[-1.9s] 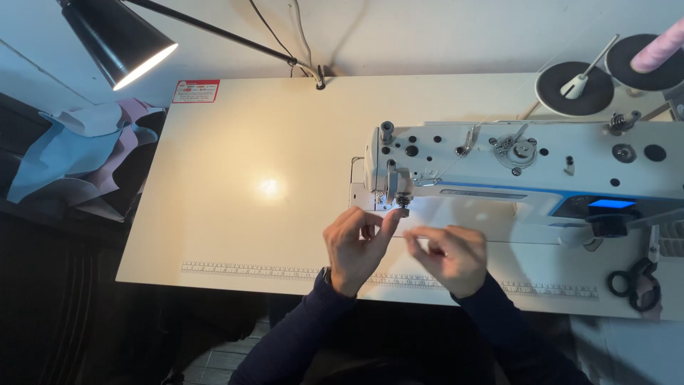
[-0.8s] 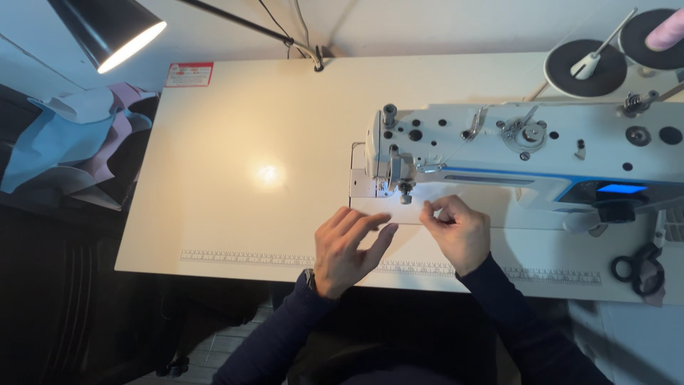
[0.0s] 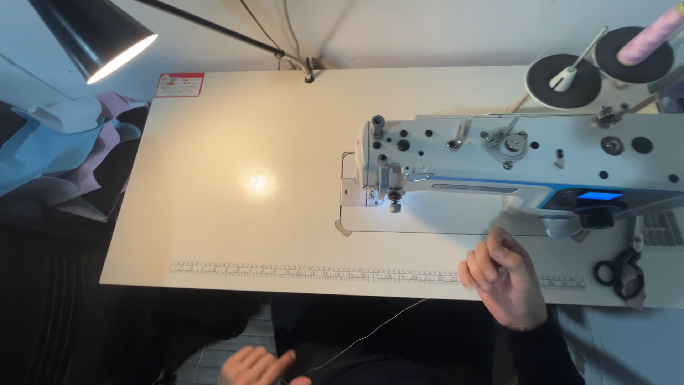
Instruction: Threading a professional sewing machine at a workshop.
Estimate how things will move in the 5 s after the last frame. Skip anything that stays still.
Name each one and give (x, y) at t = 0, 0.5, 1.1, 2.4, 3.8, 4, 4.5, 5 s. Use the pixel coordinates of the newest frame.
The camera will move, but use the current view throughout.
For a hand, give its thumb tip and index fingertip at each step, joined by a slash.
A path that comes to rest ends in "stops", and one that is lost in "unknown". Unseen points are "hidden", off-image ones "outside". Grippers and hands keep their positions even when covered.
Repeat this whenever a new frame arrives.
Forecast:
thin pale pink thread strand: (385, 323) (445, 322) (529, 233) (505, 212) (499, 147) (486, 137) (486, 135) (491, 139)
left hand: (303, 376)/(287, 357) (466, 274)/(487, 246) (527, 267)/(536, 221) (501, 242)/(500, 210) (470, 177)/(481, 150) stops
right hand: (496, 247)/(499, 259) (486, 271)/(484, 271) (524, 251)/(521, 243) (506, 220)/(505, 222) (511, 153)/(517, 143) (493, 130)/(499, 119) (498, 122)/(507, 114) (506, 127)/(513, 115)

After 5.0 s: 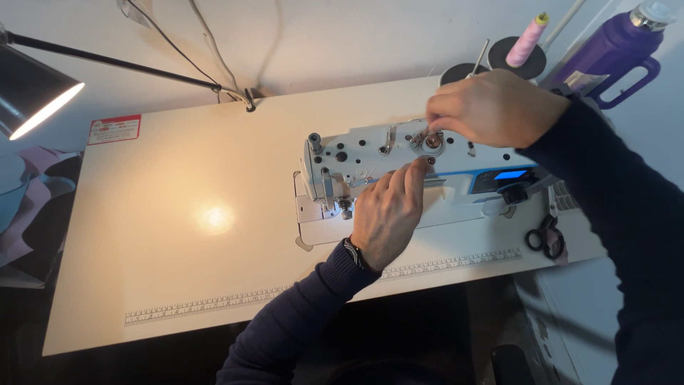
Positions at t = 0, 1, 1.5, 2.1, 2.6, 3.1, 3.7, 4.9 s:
black-handled scissors: (547, 231) (547, 231) (547, 231) (558, 230) (589, 256) (520, 274) (463, 304) (495, 314)
thin pale pink thread strand: (426, 144) (425, 151) (423, 191) (434, 245) (435, 246) (440, 247) hidden (497, 260)
left hand: (414, 183)/(418, 157) (411, 184)/(416, 160) (415, 219)/(412, 210) (432, 305)/(416, 295) (438, 303)/(420, 296) (446, 304)/(430, 299) (294, 251)/(285, 241) (296, 183)/(265, 152)
right hand: (437, 132)/(441, 121) (445, 173)/(446, 136) (441, 177)/(447, 133) (549, 230)/(598, 233) (582, 269)/(604, 274) (520, 289)/(524, 265) (458, 320)/(466, 309) (485, 328)/(496, 314)

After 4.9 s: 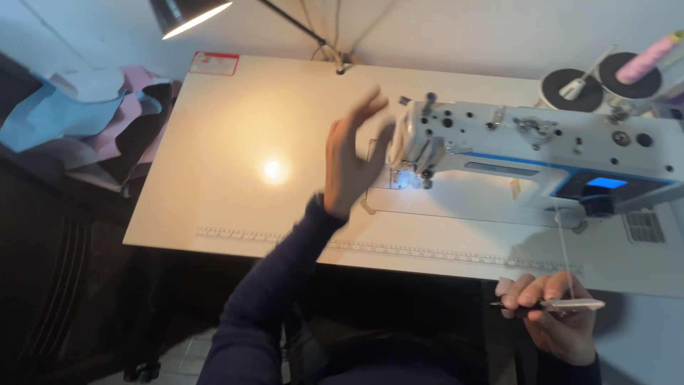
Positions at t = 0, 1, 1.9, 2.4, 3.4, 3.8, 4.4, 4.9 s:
black-handled scissors: (543, 306) (505, 290) (518, 260) (524, 243) (569, 220) (560, 221) (551, 229) (546, 231)
thin pale pink thread strand: (563, 251) (517, 214) (530, 204) (534, 196) (559, 175) (554, 176) (549, 184) (546, 183)
left hand: (390, 128)/(375, 88) (499, 280)/(520, 262) (415, 318)/(418, 306) (410, 310)/(406, 298) (414, 309)/(416, 293) stops
right hand: (535, 313)/(548, 303) (497, 296)/(515, 285) (515, 267)/(529, 257) (518, 250)/(532, 242) (552, 232)/(567, 218) (547, 232)/(560, 220) (537, 235)/(557, 228) (531, 237)/(555, 232)

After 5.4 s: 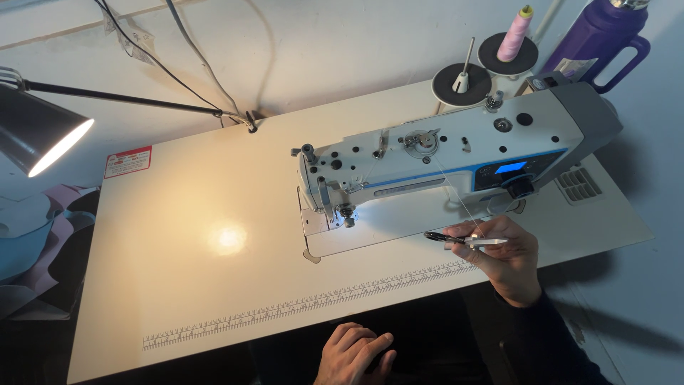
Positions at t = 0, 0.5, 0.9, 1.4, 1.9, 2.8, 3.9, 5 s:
black-handled scissors: (466, 240) (464, 239) (464, 240) (456, 239) (452, 238) (484, 226) (494, 227) (477, 227)
right hand: (459, 248)/(474, 239) (458, 246)/(472, 238) (458, 247)/(473, 240) (451, 244)/(465, 237) (445, 244)/(459, 235) (469, 232)/(494, 225) (480, 229)/(508, 226) (466, 229)/(488, 226)

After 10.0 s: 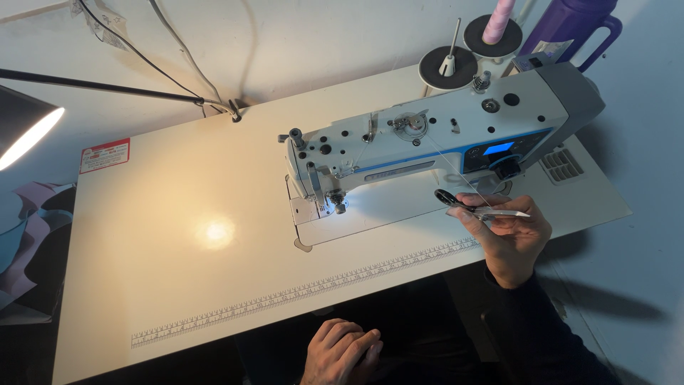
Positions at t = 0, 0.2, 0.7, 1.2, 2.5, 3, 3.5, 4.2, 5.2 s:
black-handled scissors: (477, 210) (476, 208) (476, 206) (477, 200) stops
left hand: (375, 341)/(373, 330) (376, 342)/(374, 330) (393, 327)/(394, 312) (436, 272)/(448, 257) (432, 258)/(436, 232) stops
right hand: (463, 213)/(490, 209) (462, 212)/(488, 209) (463, 212)/(486, 206) (465, 208)/(487, 203) (467, 202)/(488, 195) stops

